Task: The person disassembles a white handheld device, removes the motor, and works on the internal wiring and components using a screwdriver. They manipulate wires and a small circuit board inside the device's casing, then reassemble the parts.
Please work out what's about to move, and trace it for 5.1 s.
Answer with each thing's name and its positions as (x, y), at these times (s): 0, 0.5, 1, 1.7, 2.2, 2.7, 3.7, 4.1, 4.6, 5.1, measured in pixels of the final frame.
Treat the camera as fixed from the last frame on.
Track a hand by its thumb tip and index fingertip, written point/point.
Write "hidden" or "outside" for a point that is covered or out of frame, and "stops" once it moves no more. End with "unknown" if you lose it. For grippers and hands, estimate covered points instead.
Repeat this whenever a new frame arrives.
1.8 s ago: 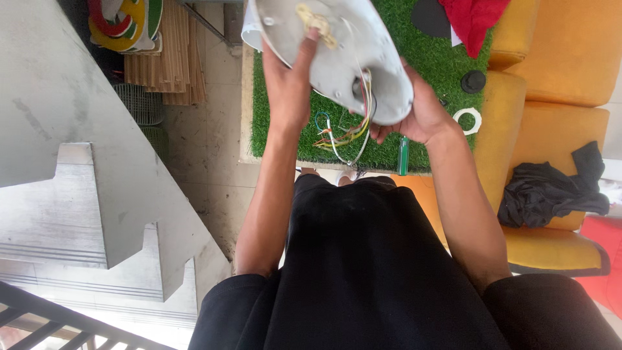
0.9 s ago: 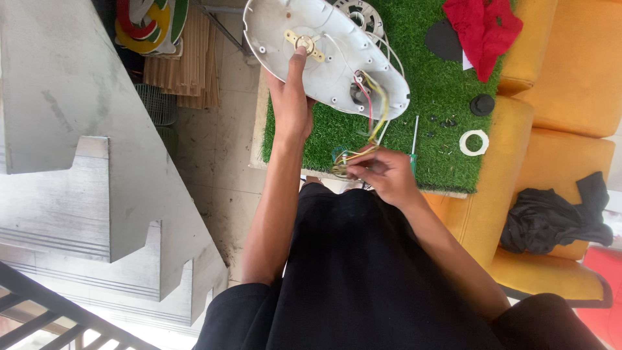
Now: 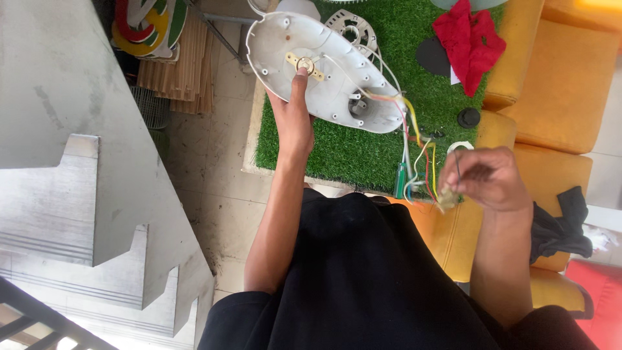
small yellowish circuit board with colored wires: (447, 197) (408, 171) (424, 201) (415, 156) hidden hidden hidden (466, 124) (465, 142) (465, 162)
left hand: (301, 72)/(276, 56) (306, 74)/(279, 59) (308, 76)/(286, 60) (333, 92)/(244, 52) (348, 81)/(279, 44) (189, 39)/outside (282, 61)/(242, 30) (284, 59)/(246, 25) (295, 63)/(253, 26) (294, 59)/(253, 21)
right hand: (456, 189)/(454, 178) (411, 162)/(401, 130) (421, 190)/(404, 170) (420, 164)/(407, 120) (345, 144)/(375, 96) (350, 144)/(377, 100) (371, 146)/(385, 106) (447, 122)/(443, 121) (376, 105)/(362, 92) (435, 183)/(415, 172)

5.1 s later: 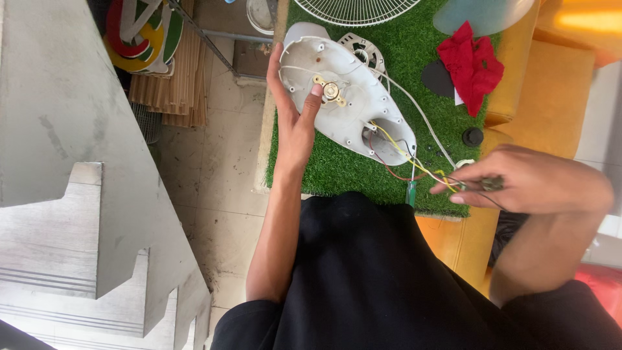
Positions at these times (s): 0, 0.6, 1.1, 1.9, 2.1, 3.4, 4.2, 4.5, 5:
small yellowish circuit board with colored wires: (483, 184) (468, 118) (463, 149) (447, 157) (426, 152) (396, 143) (395, 141) (393, 139) (390, 139)
left hand: (321, 85)/(279, 45) (338, 106)/(324, 68) (360, 117)/(358, 87) (377, 156)/(378, 108) (383, 156)/(390, 109) (382, 126)/(380, 110) (386, 139)/(383, 129) (382, 138)/(381, 128) (381, 136)/(379, 129)
right hand: (455, 203)/(433, 191) (439, 137)/(421, 137) (426, 158)/(414, 137) (458, 181)/(428, 123) (423, 168)/(407, 121) (412, 152)/(413, 127) (409, 148)/(414, 128) (407, 148)/(413, 130) (404, 148)/(409, 131)

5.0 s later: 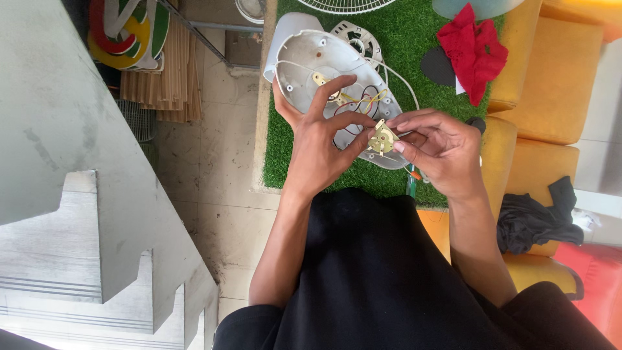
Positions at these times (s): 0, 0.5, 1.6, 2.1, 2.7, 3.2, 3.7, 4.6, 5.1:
small yellowish circuit board with colored wires: (382, 138) (377, 141) (372, 156) (378, 158) (397, 140) (365, 112) (356, 113) stops
left hand: (372, 135)/(369, 128) (370, 136)/(366, 130) (358, 136)/(358, 118) (358, 123)/(366, 115) (361, 125)/(361, 112) (355, 125)/(360, 119) (359, 116)/(346, 105) (350, 111)/(340, 95) (353, 113)/(340, 99)
right hand: (397, 146)/(401, 128) (392, 147)/(390, 123) (385, 146)/(371, 142) (392, 148)/(387, 140) (410, 127)/(396, 123) (370, 103)/(361, 91) (360, 107)/(351, 95) (356, 97)/(351, 89) (356, 98)/(352, 85)

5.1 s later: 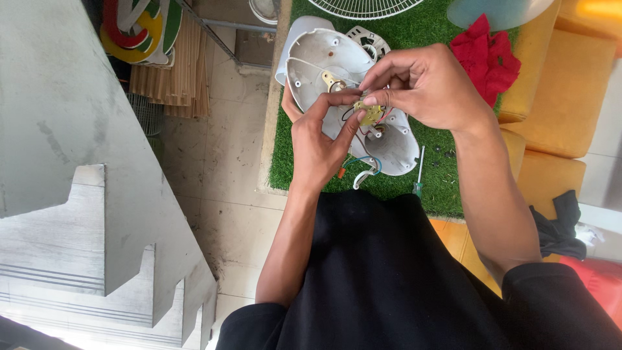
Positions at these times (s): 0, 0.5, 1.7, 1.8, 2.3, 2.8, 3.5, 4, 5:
small yellowish circuit board with colored wires: (368, 111) (363, 105) (355, 96) (354, 97) (354, 96) (352, 95) (343, 92) (343, 94) (342, 97)
left hand: (365, 114)/(353, 100) (357, 107)/(354, 104) (351, 97)/(347, 102) (350, 96)/(345, 102) (350, 96)/(343, 103) (348, 97)/(344, 101) (340, 99)/(331, 97) (335, 100)/(328, 100) (332, 99)/(328, 94)
right hand: (368, 99)/(364, 86) (413, 90)/(406, 78) (425, 162)/(423, 154) (424, 162)/(422, 153) (370, 174)/(410, 117) (374, 142)/(403, 75) (365, 126)/(382, 75) (363, 140)/(382, 67) (349, 98)/(355, 84)

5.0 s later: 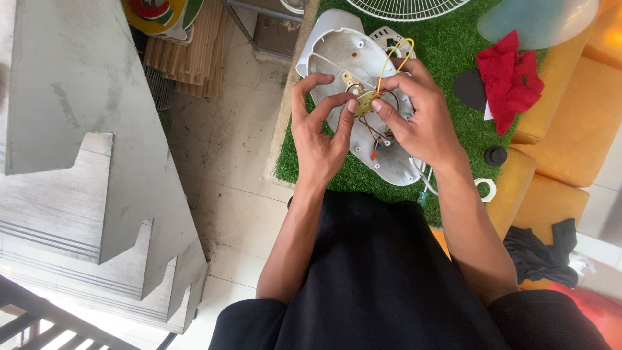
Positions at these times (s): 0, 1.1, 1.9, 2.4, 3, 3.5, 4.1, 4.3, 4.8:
small yellowish circuit board with colored wires: (365, 103) (356, 104) (364, 92) (372, 85) (365, 85) (358, 89) (352, 95) stops
left hand: (356, 104)/(352, 98) (341, 108)/(341, 98) (347, 105)/(344, 89) (349, 107)/(346, 93) (358, 114)/(357, 102) (357, 120)/(354, 111) (354, 126)/(351, 114) (352, 120)/(341, 103) (360, 117)/(340, 73)
right hand: (373, 104)/(380, 91) (363, 104)/(375, 87) (373, 90)/(384, 77) (383, 84)/(387, 72) (373, 81)/(384, 71) (365, 84)/(380, 74) (359, 89)/(368, 81) (359, 85)/(368, 77) (359, 80)/(375, 77)

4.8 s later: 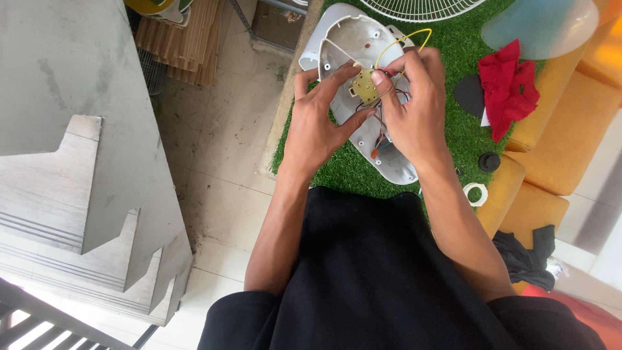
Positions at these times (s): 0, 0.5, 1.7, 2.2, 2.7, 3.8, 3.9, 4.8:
left hand: (371, 113)/(356, 66) (355, 92)/(351, 72) (374, 111)/(352, 77) (371, 106)/(351, 75) (368, 106)/(352, 73) (367, 105)/(349, 72) (368, 104)/(347, 75) (366, 105)/(352, 72)

